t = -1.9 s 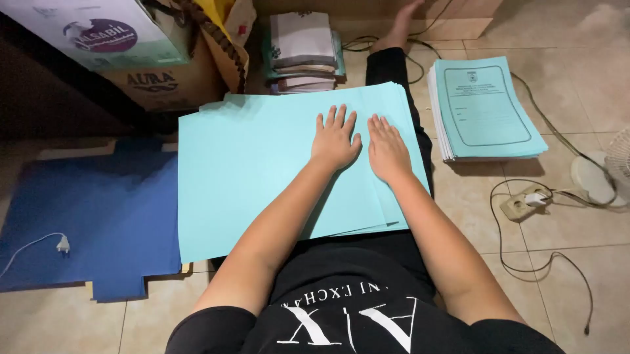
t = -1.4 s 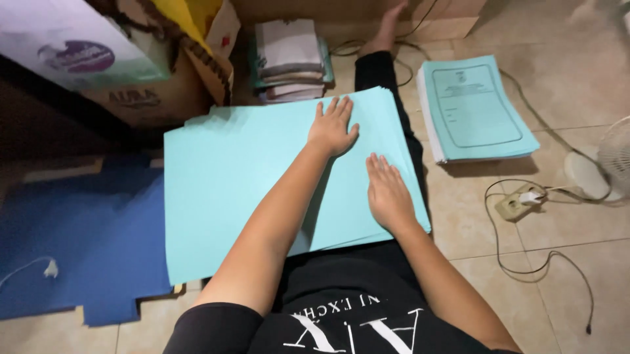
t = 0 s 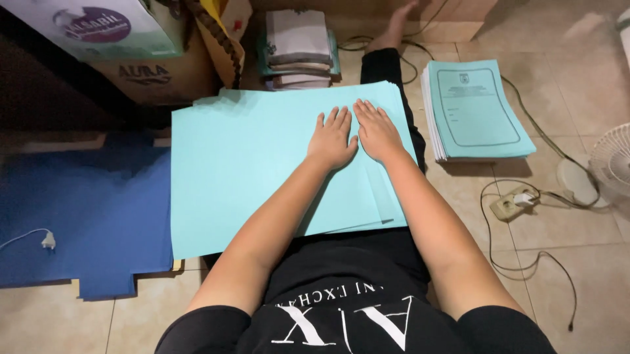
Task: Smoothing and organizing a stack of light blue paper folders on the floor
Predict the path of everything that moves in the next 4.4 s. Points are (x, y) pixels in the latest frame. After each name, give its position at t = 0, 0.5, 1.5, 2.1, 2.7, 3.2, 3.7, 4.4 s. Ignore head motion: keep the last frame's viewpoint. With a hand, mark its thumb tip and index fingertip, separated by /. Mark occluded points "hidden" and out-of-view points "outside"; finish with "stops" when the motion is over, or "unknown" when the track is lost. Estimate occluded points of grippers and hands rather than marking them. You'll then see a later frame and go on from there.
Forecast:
left hand: (356, 138)/(348, 114) (355, 140)/(348, 117) (359, 125)/(352, 102) (322, 101)/(306, 93) (317, 102)/(310, 94) (358, 138)/(353, 113) (364, 141)/(357, 115) (365, 138)/(361, 114)
right hand: (363, 124)/(354, 105) (360, 122)/(354, 103) (370, 168)/(366, 146) (367, 152)/(367, 131) (369, 152)/(368, 131) (367, 149)/(366, 129) (371, 165)/(372, 143) (368, 162)/(370, 140)

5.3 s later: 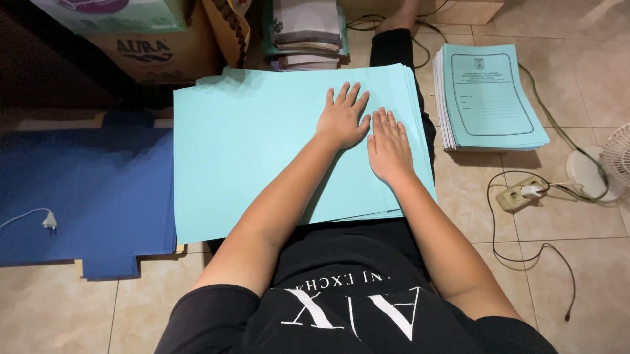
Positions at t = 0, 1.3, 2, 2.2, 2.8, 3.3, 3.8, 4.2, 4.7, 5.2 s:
left hand: (368, 116)/(366, 94) (365, 116)/(362, 93) (354, 110)/(351, 90) (353, 110)/(351, 92) (371, 118)/(373, 95) (364, 109)/(357, 87) (362, 111)/(358, 90) (361, 110)/(359, 91) (359, 111)/(357, 92) (367, 118)/(367, 99)
right hand: (371, 136)/(376, 114) (370, 132)/(376, 110) (364, 97)/(367, 76) (359, 88)/(359, 69) (374, 162)/(377, 139) (370, 150)/(372, 126) (363, 91)/(362, 71) (369, 105)/(367, 85) (365, 98)/(365, 78) (371, 120)/(374, 100)

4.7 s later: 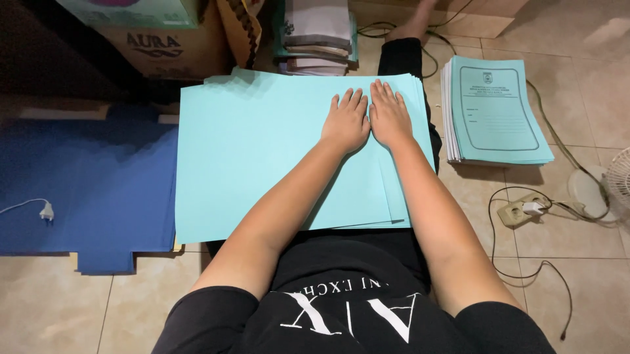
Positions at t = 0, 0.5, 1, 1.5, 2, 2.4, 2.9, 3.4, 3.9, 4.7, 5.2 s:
light blue paper folder sheet: (292, 153) (292, 153) (292, 153) (292, 153) (292, 153) (292, 153) (292, 153) (292, 153) (296, 154) (356, 146) (331, 155)
left hand: (366, 118)/(364, 98) (373, 124)/(374, 106) (372, 115)/(369, 94) (371, 125)/(365, 100) (372, 122)/(367, 98) (384, 123)/(379, 96) (385, 123)/(380, 97) (379, 145)/(376, 120) (372, 149)/(371, 125) (364, 135)/(382, 143) (266, 161)/(255, 152)
right hand: (372, 105)/(373, 85) (377, 127)/(380, 108) (380, 144)/(384, 124) (376, 89)/(375, 74) (384, 161)/(387, 139) (381, 186)/(390, 162) (382, 182)/(385, 156) (383, 154)/(385, 132) (392, 195)/(399, 177) (446, 169)/(437, 138) (395, 168)/(389, 156)

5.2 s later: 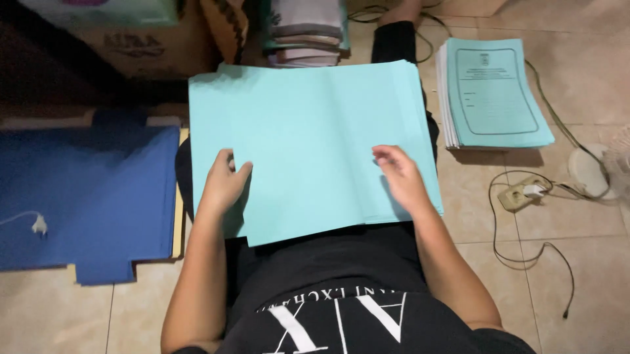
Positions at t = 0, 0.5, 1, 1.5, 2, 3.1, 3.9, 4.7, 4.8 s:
light blue paper folder sheet: (313, 154) (331, 156) (323, 152) (320, 154) (320, 154) (320, 154) (318, 157) (306, 150) (306, 150)
left hand: (248, 165)/(236, 156) (277, 169)/(256, 141) (332, 112)/(321, 89) (331, 115)/(318, 92) (328, 113)/(314, 91) (283, 160)/(269, 136) (307, 127)/(302, 110) (293, 178)/(281, 150) (293, 167)/(278, 141)
right hand: (381, 162)/(373, 150) (354, 167)/(362, 140) (350, 169)/(361, 139) (340, 126)/(350, 99) (339, 126)/(351, 99) (358, 219)/(365, 167) (329, 241)/(320, 208) (348, 176)/(360, 145) (348, 162)/(360, 132)

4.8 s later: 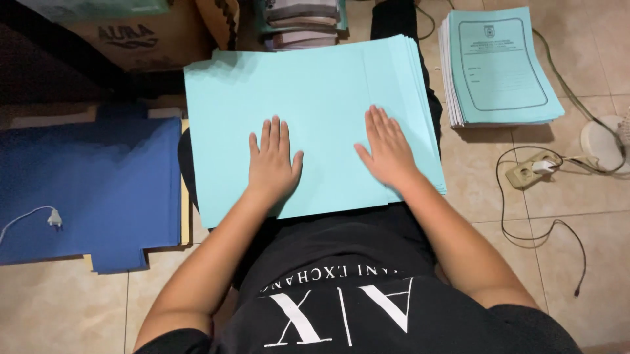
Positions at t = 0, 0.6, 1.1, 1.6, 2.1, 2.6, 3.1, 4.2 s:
left hand: (300, 152)/(284, 126) (302, 93)/(283, 68) (296, 94)/(275, 74) (294, 88)/(276, 68) (296, 99)/(284, 77) (293, 87)/(279, 67) (285, 180)/(278, 153) (287, 125)/(264, 105)
right hand: (357, 146)/(368, 114) (337, 80)/(351, 55) (340, 95)/(353, 71) (336, 79)/(350, 56) (335, 111)/(341, 84) (345, 81)/(353, 59) (362, 174)/(370, 144) (336, 84)/(349, 62)

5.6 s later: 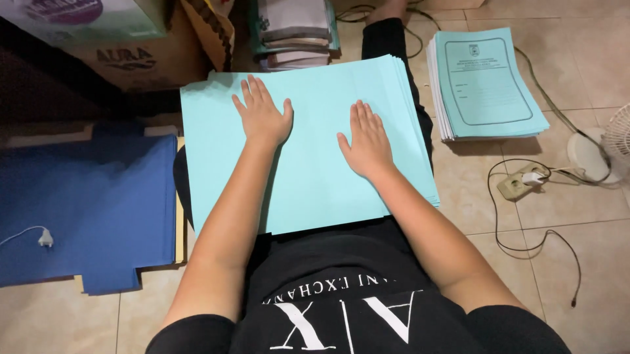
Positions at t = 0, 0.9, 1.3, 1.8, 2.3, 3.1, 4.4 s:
right hand: (339, 133)/(354, 108) (337, 100)/(348, 77) (290, 106)/(294, 79) (338, 125)/(349, 99) (307, 96)/(318, 70) (290, 113)/(295, 84) (342, 104)/(355, 82)

